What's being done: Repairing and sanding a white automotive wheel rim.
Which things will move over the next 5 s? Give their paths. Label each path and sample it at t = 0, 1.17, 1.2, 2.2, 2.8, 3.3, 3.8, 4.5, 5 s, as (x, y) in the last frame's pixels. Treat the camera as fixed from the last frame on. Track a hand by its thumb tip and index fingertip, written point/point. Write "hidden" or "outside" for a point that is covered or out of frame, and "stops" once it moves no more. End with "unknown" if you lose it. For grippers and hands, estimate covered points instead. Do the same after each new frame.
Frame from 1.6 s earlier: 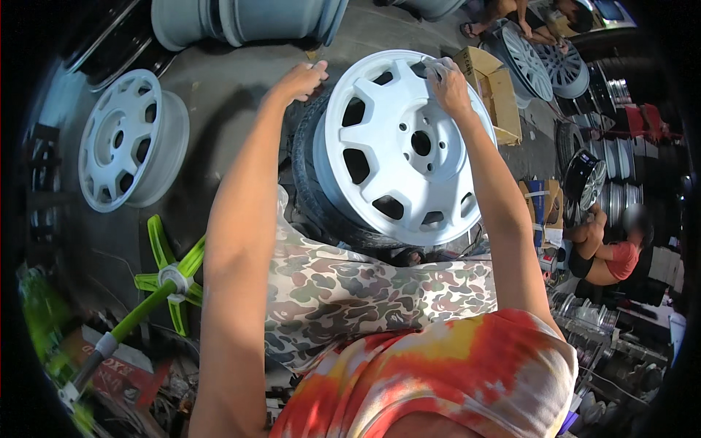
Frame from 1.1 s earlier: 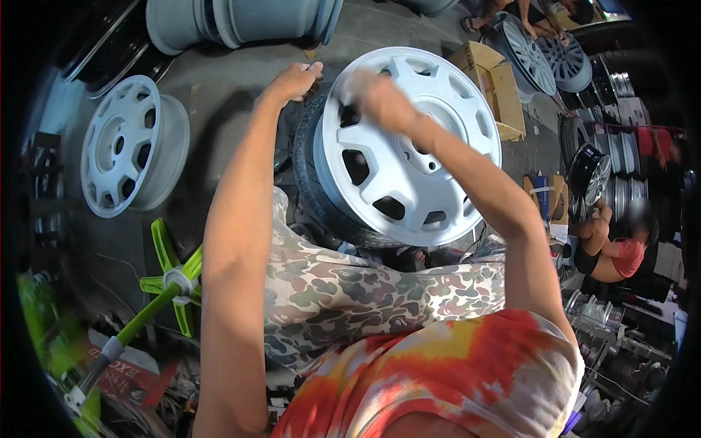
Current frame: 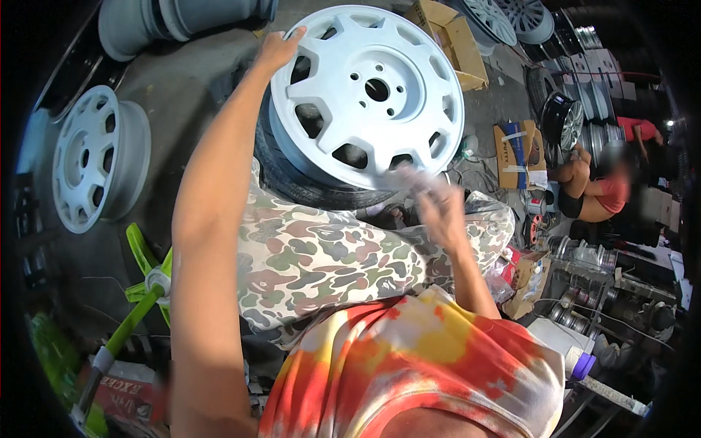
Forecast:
beige sanding sponge: (401, 177) (433, 87) (432, 94) (415, 63) (423, 59) (415, 51) (373, 44) (320, 138) (378, 128)
left hand: (305, 30)/(291, 43) (326, 51)/(306, 43) (324, 52)/(303, 44) (326, 53)/(296, 46) (326, 53)/(298, 46) (327, 53)/(291, 46) (324, 46)/(297, 45) (319, 44)/(293, 44) (321, 44)/(289, 41)
right hand: (414, 196)/(404, 176) (429, 89)/(431, 82) (424, 93)/(427, 86) (413, 64)/(416, 62) (422, 63)/(426, 63) (412, 61)/(411, 53) (366, 54)/(363, 42) (342, 159)/(324, 139) (383, 148)/(369, 129)

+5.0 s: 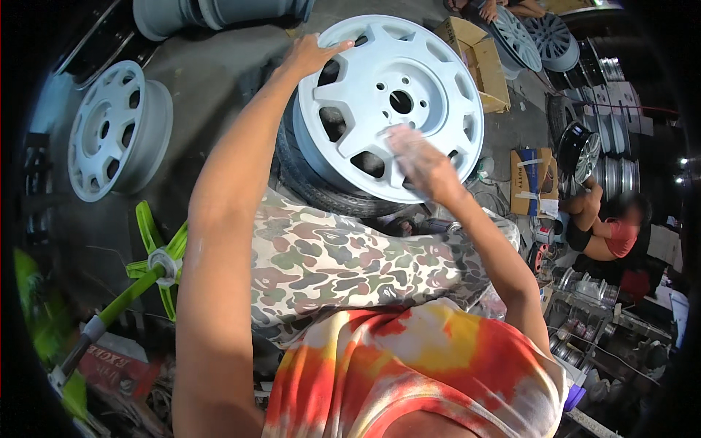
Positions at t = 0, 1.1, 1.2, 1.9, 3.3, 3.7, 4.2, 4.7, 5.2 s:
beige sanding sponge: (396, 138) (391, 123) (332, 107) (345, 97) (362, 50) (461, 122) (457, 121) (431, 180) (397, 129)
left hand: (350, 49)/(318, 42) (354, 53)/(324, 42) (354, 53)/(329, 44) (336, 34)/(326, 42) (343, 35)/(336, 29) (382, 87)/(374, 46) (376, 129)/(357, 77) (417, 184)/(413, 165) (400, 151)/(413, 130)
right hand: (399, 159)/(387, 138) (388, 139)/(383, 120) (347, 122)/(339, 106) (350, 114)/(339, 99) (359, 56)/(357, 48) (451, 122)/(452, 109) (451, 127)/(452, 117) (445, 179)/(430, 179) (521, 171)/(505, 168)

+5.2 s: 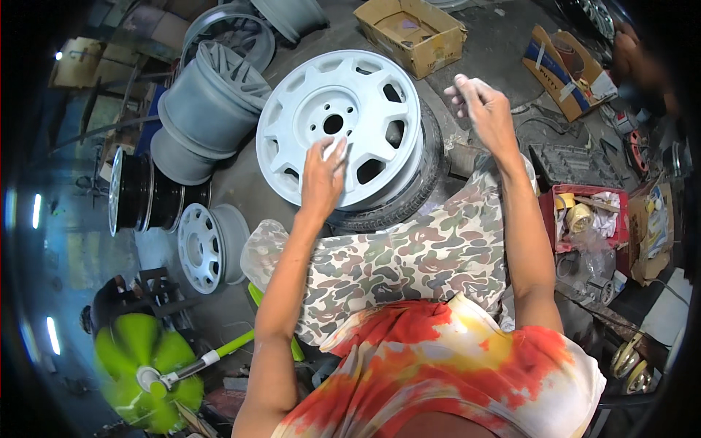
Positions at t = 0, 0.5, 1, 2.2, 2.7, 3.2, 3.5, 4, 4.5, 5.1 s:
white wheel rim: (338, 129) (338, 129) (338, 129) (338, 129) (338, 129) (338, 133) (336, 133) (345, 130) (339, 138) (346, 149)
beige sanding sponge: (332, 150) (366, 152) (375, 161) (384, 180) (418, 135) (458, 116) (446, 115) (407, 85) (407, 116) (427, 173)
left hand: (350, 162)/(346, 140) (378, 161)/(377, 140) (381, 172)/(385, 149) (389, 173)/(390, 165) (394, 148)/(400, 149) (422, 117)/(429, 124) (406, 115)/(420, 114) (273, 164)/(264, 171) (267, 143)/(264, 149) (273, 94)/(260, 90)
right hand: (454, 83)/(447, 94) (443, 102)/(447, 114) (434, 117)/(446, 125) (432, 129)/(444, 133) (418, 132)/(420, 131) (443, 115)/(450, 114) (437, 116)/(441, 111) (404, 92)/(410, 88) (399, 116)/(407, 119) (426, 176)/(428, 171)

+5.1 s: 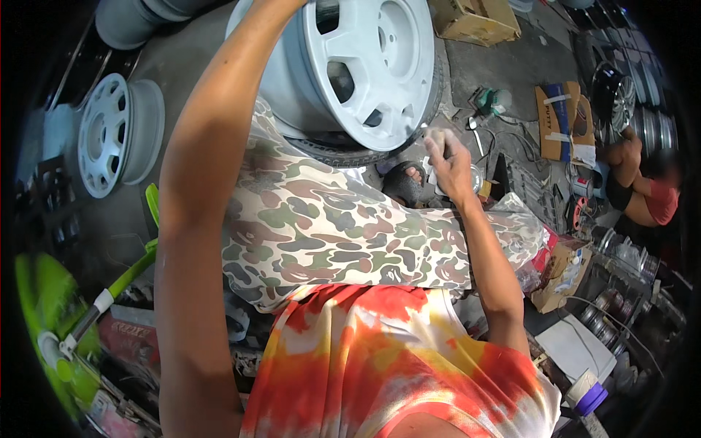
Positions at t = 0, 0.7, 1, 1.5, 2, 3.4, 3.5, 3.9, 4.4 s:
beige sanding sponge: (430, 136) (396, 132) (396, 131) (394, 124) (400, 126) (400, 138) (390, 127) (399, 134) (390, 128)
right hand: (429, 139)/(431, 134) (413, 154)/(396, 134) (412, 151)/(393, 130) (412, 152)/(391, 123) (407, 150)/(394, 125) (410, 155)/(397, 136) (405, 148)/(395, 131) (411, 153)/(397, 135) (405, 148)/(393, 131)

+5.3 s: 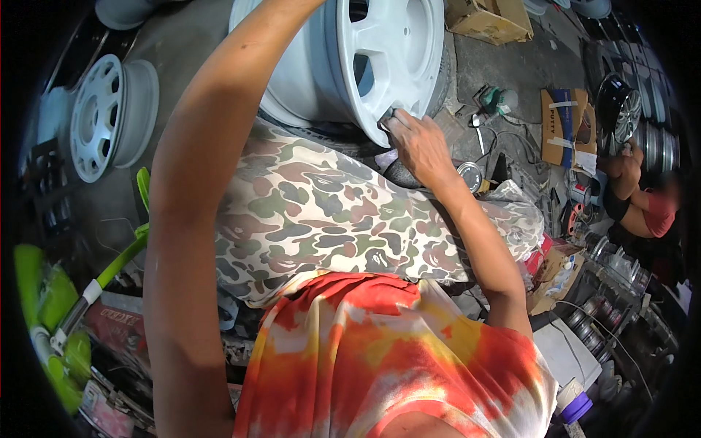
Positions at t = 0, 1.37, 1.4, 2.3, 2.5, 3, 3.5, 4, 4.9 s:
white wheel rim: (348, 55) (348, 57) (347, 57) (347, 49) (354, 43) (375, 32) stops
beige sanding sponge: (388, 118) (401, 132) (399, 130) (431, 132) (504, 141) (498, 116) (494, 70) (394, 22) (356, 166)
left hand: outside outside outside outside outside (479, 95)/(465, 85) (494, 70)/(484, 57) (406, 38)/(408, 33) (364, 174)/(375, 147)
right hand: (408, 145)/(393, 124) (409, 146)/(398, 130) (406, 144)/(395, 128) (435, 147)/(428, 134) (489, 146)/(489, 130) (507, 143)/(523, 138) (84, 325)/(93, 310) (505, 207)/(511, 205) (426, 238)/(435, 247)

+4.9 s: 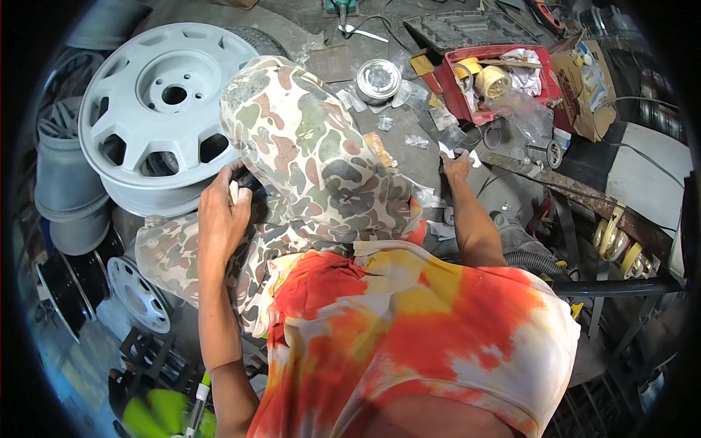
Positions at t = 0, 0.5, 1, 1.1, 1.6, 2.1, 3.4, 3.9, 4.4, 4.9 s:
beige sanding sponge: (234, 192) (243, 189) (243, 184) (243, 184) (244, 185) (250, 187) (239, 189) (227, 194) (203, 204) (201, 205)
yellow-backed sandpaper piece: (446, 150) (448, 150) (448, 166) (444, 164) (425, 156) (428, 157) (404, 85) (267, 150) (250, 163) (250, 171)
white sandpaper scrap: (474, 159) (474, 159) (474, 159) (474, 159) (468, 161) (458, 175) (458, 175) (458, 175) hidden hidden
left hand: (243, 191)/(238, 164) (250, 187)/(245, 160) (249, 182)/(244, 161) (249, 183)/(245, 162) (251, 183)/(247, 161) (255, 186)/(250, 162) (247, 176)/(251, 163) (259, 176)/(260, 180) (227, 189)/(233, 188) (224, 189)/(226, 191)
right hand: (440, 152)/(458, 152) (442, 156)/(457, 153) (442, 163)/(446, 162) (457, 166)/(461, 164) (468, 166)/(470, 162) (425, 164)/(436, 157) (422, 97)/(420, 90) (280, 183)/(265, 169) (249, 194)/(236, 163) (247, 197)/(234, 171)

